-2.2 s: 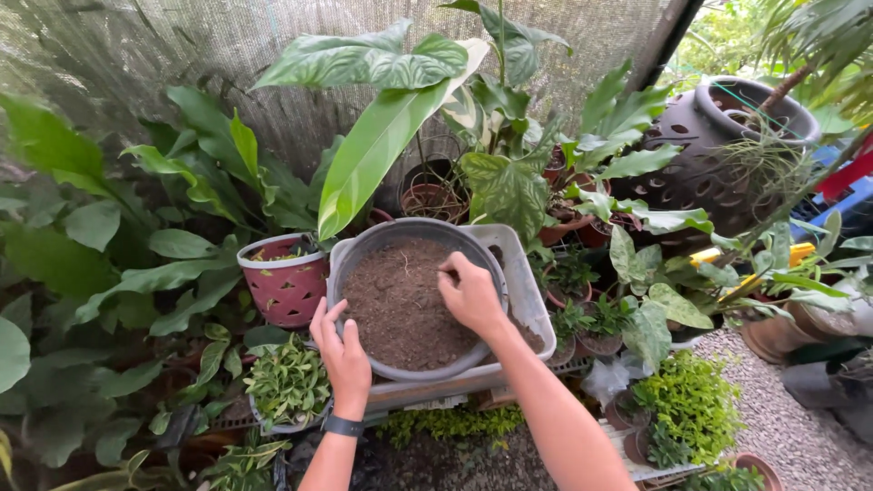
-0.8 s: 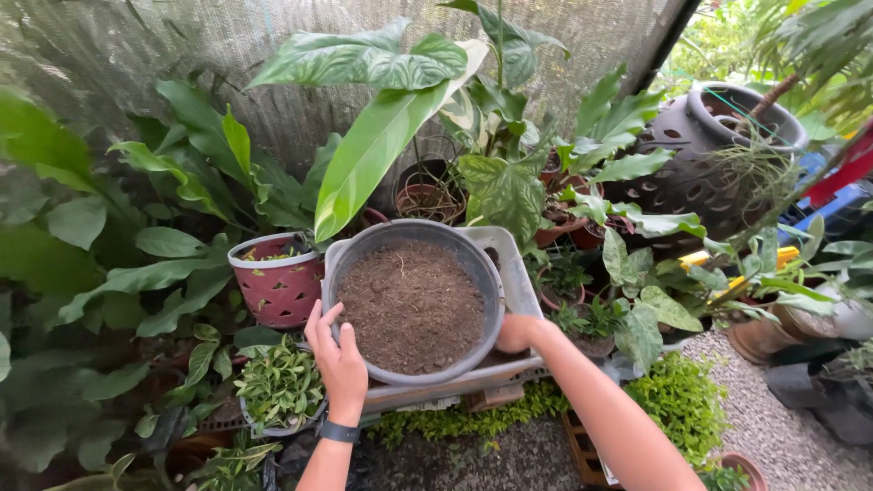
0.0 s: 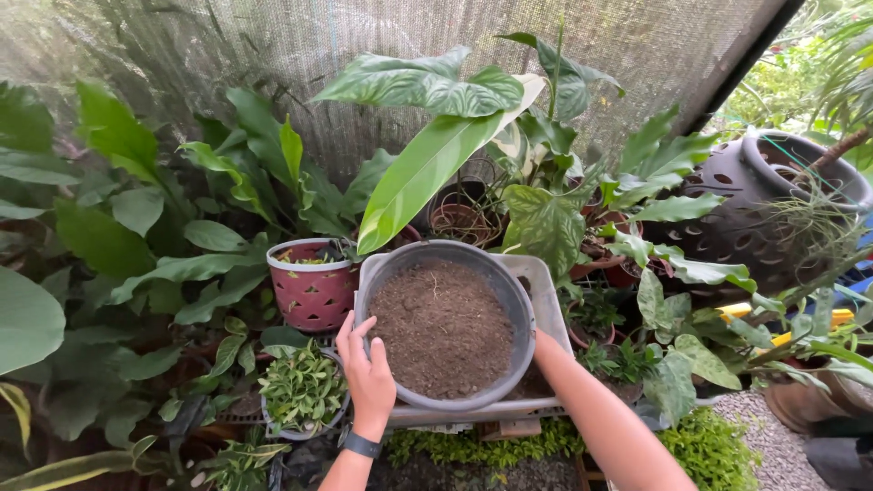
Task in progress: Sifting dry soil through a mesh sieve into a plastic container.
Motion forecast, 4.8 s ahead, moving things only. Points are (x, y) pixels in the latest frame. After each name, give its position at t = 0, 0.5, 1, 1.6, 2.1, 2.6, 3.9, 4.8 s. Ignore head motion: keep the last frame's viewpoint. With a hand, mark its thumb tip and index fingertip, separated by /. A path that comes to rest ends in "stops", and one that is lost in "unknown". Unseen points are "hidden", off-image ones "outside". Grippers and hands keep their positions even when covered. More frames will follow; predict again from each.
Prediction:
left hand: (374, 340)/(373, 321) (374, 340)/(373, 321) (375, 341)/(374, 321) (377, 342)/(375, 322) (377, 341)/(375, 322) (378, 341)/(375, 321) (372, 322)/(373, 300) (372, 321)/(374, 302)
right hand: (493, 324)/(486, 304) (498, 386)/(488, 380) (489, 380)/(480, 361) (528, 329)/(516, 331) (553, 297)/(551, 292) (456, 302)/(451, 276) (431, 328)/(424, 314) (447, 295)/(444, 284)

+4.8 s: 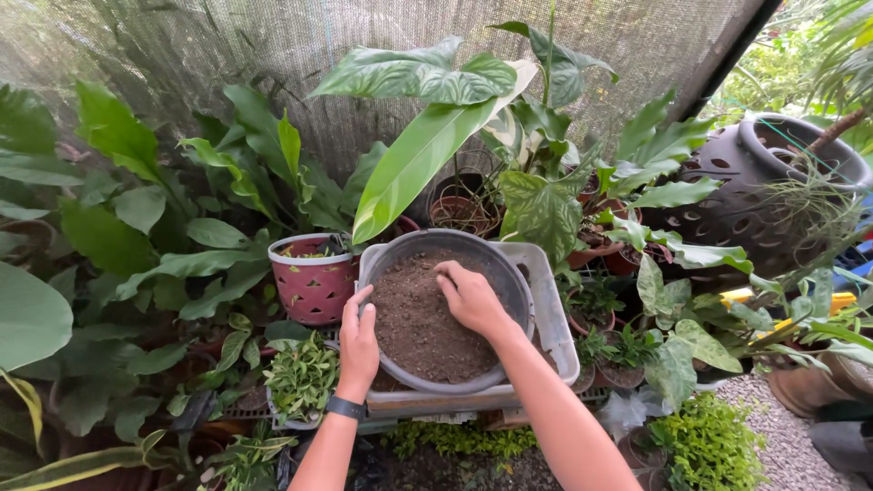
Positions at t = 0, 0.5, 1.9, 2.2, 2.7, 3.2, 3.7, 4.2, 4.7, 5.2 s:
right hand: (442, 280)/(439, 270) (442, 283)/(439, 276) (437, 287)/(444, 282) (444, 276)/(452, 285) (451, 283)/(451, 277) (449, 291)/(449, 287) (447, 284)/(445, 277) (435, 297)/(426, 282) (444, 283)/(445, 278) (443, 287)/(438, 281)

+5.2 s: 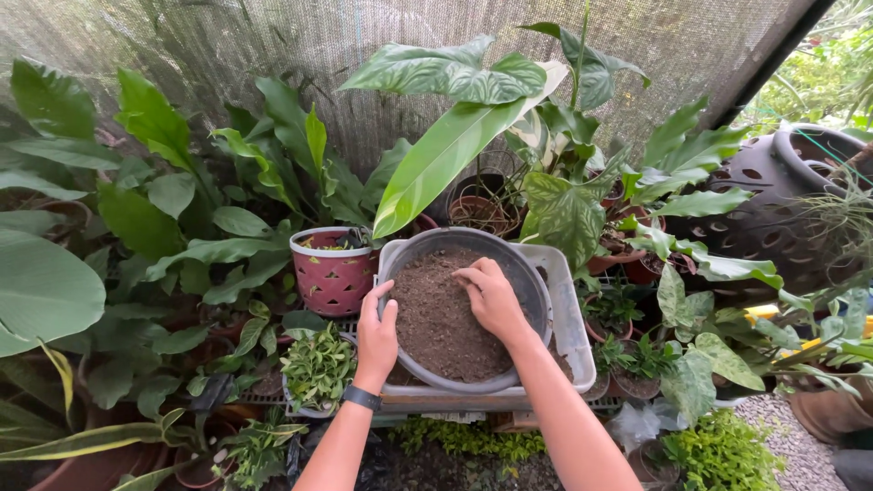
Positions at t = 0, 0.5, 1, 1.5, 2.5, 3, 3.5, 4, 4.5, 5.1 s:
right hand: (463, 283)/(459, 277) (469, 278)/(470, 270) (450, 295)/(455, 280) (454, 299)/(457, 294) (453, 342)/(452, 296) (470, 277)/(473, 276) (417, 328)/(408, 298) (466, 280)/(452, 261) (481, 251)/(479, 247) (485, 275)/(479, 260)

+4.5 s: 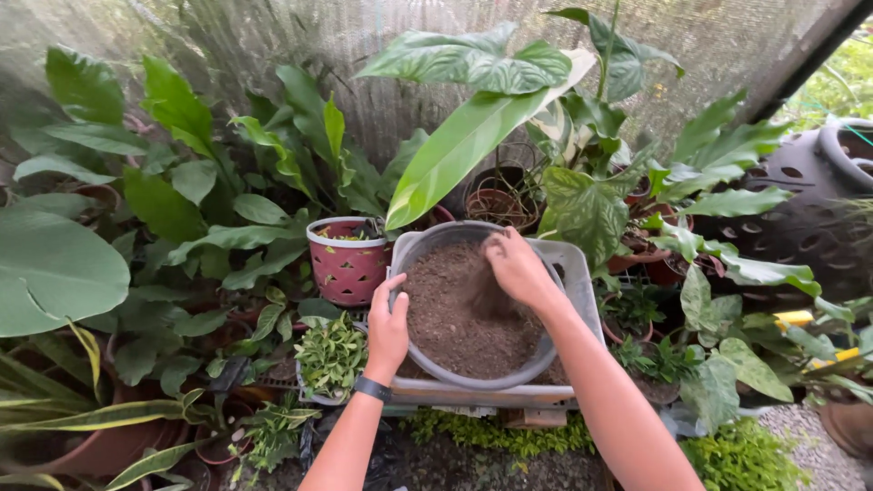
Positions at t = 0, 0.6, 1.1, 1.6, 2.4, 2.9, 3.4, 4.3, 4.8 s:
right hand: (496, 247)/(495, 243) (499, 272)/(493, 256) (548, 287)/(540, 272) (532, 288)/(526, 274) (526, 373)/(530, 344) (533, 389)/(524, 367) (510, 361)/(492, 347) (522, 362)/(507, 343) (511, 370)/(496, 351)

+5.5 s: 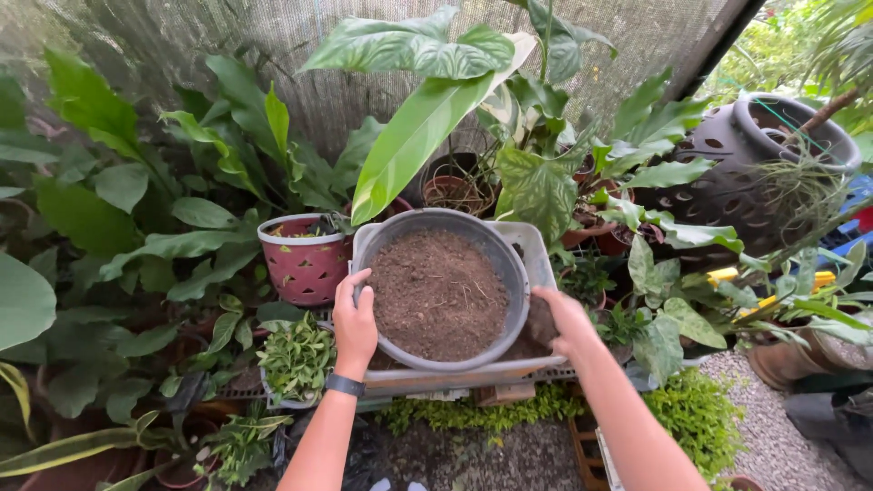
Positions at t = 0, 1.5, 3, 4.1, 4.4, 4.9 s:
right hand: (536, 286)/(527, 288) (466, 231)/(459, 225) (394, 277)/(380, 262) (421, 257)/(419, 244) (434, 304)/(422, 281) (445, 271)/(437, 247)

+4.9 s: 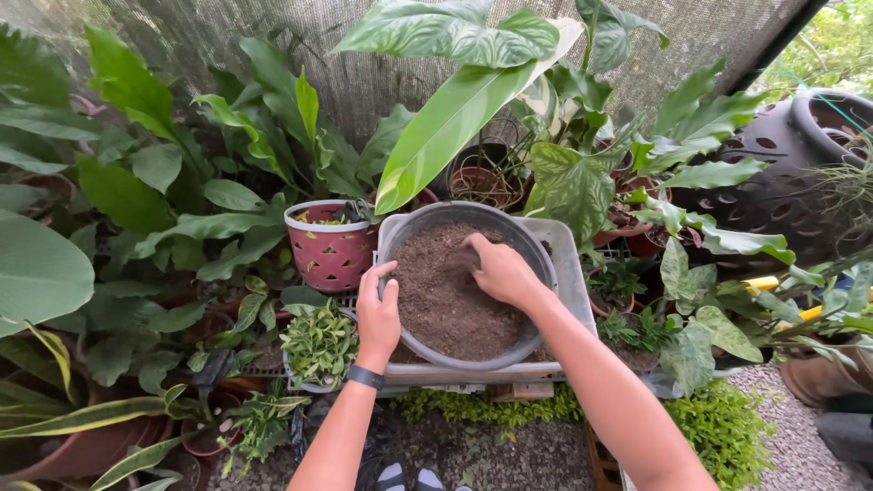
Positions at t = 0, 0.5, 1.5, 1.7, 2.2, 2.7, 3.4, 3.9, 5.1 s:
right hand: (472, 270)/(465, 245) (451, 258)/(429, 245) (463, 257)/(464, 248) (498, 249)/(488, 221) (546, 356)/(546, 336) (523, 313)/(517, 297) (518, 309)/(509, 287) (508, 355)/(497, 340) (568, 295)/(561, 297)

